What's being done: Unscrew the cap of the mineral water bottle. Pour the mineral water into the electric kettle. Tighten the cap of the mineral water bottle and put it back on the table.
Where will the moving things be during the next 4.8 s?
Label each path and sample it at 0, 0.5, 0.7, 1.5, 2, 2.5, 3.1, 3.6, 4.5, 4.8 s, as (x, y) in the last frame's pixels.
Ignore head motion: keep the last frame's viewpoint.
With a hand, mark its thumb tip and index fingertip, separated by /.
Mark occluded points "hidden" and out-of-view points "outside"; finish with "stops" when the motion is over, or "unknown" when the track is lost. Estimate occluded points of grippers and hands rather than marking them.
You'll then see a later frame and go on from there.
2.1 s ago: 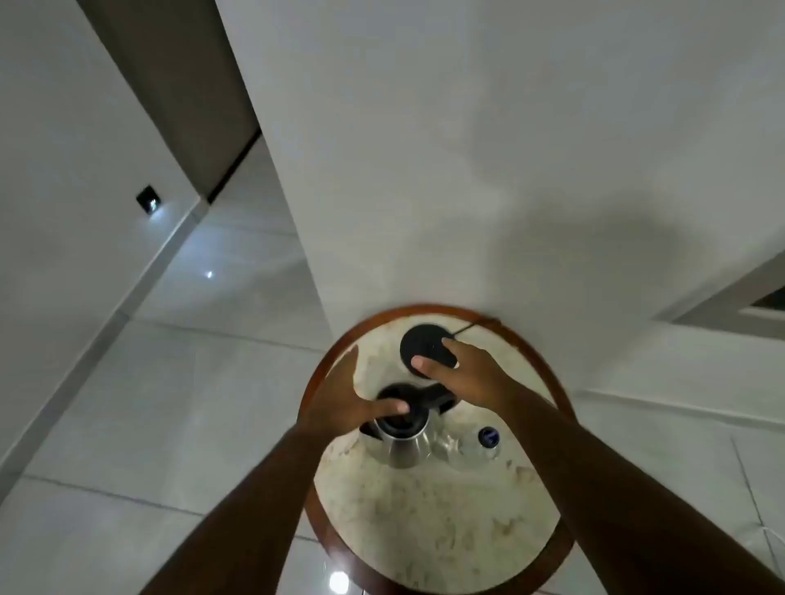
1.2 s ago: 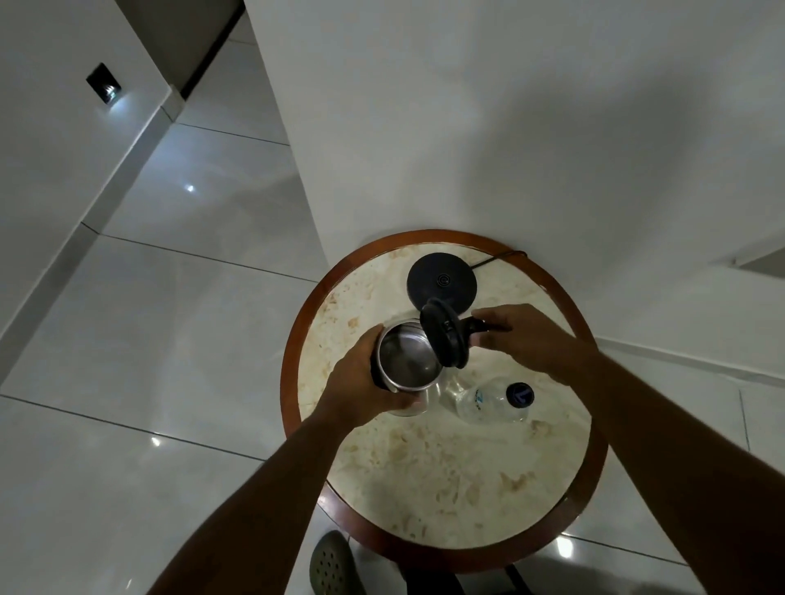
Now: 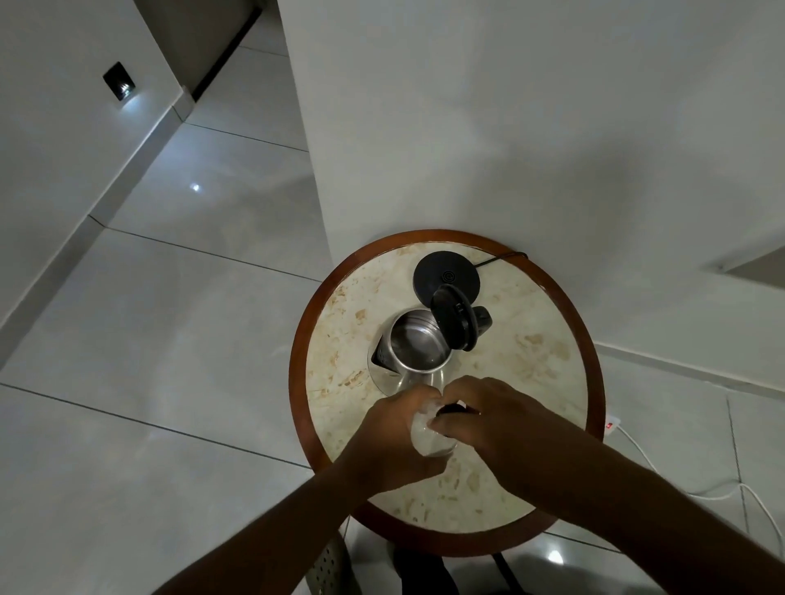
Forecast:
clear plastic water bottle: (429, 433) (418, 424) (399, 404) (354, 373) (347, 378) (389, 393) (427, 409) (473, 402) (523, 380) (520, 381)
dark blue bottle cap: (451, 411) (439, 412) (488, 378) (506, 357) (496, 328) (420, 368) (468, 370) (498, 376) (558, 365) (566, 367)
left hand: (455, 452)/(445, 393) (441, 446)/(443, 394) (430, 424)/(414, 367) (387, 386)/(378, 341) (383, 392)/(379, 339) (410, 420)/(410, 356) (457, 429)/(464, 371) (501, 434)/(501, 360) (417, 373)/(389, 303) (419, 375)/(405, 311)
right hand: (473, 459)/(433, 428) (425, 409)/(412, 382) (478, 397)/(465, 365) (493, 366)/(493, 341) (486, 334)/(489, 308) (421, 367)/(402, 334) (437, 368)/(472, 382) (475, 389)/(483, 381) (541, 366)/(555, 359) (538, 365)/(568, 356)

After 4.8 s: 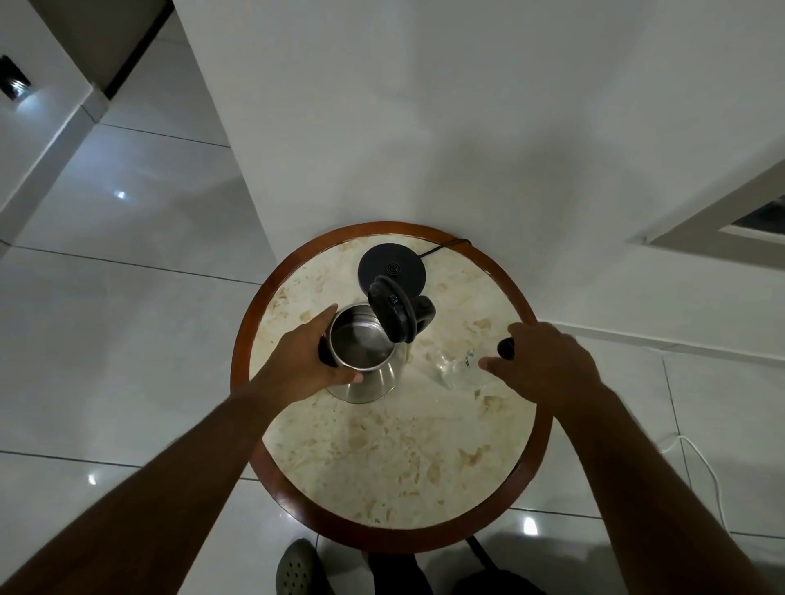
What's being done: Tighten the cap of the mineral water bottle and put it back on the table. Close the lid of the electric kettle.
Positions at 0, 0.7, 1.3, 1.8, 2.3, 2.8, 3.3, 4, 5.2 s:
steel electric kettle with black lid: (367, 350) (349, 350) (358, 318) (409, 216) (412, 228) (406, 247) (407, 269) stops
left hand: (364, 373)/(345, 308) (368, 373)/(347, 312) (371, 355)/(368, 288) (400, 248)/(409, 202) (395, 256)/(399, 192) (413, 239)/(400, 186) (394, 227)/(393, 193) stops
right hand: (479, 350)/(509, 337) (359, 341)/(383, 303) (409, 309)/(409, 296) (452, 225)/(454, 216) (444, 242)/(456, 229) (437, 237)/(456, 210) (441, 233)/(457, 236) (437, 237)/(454, 221) (432, 240)/(462, 214)

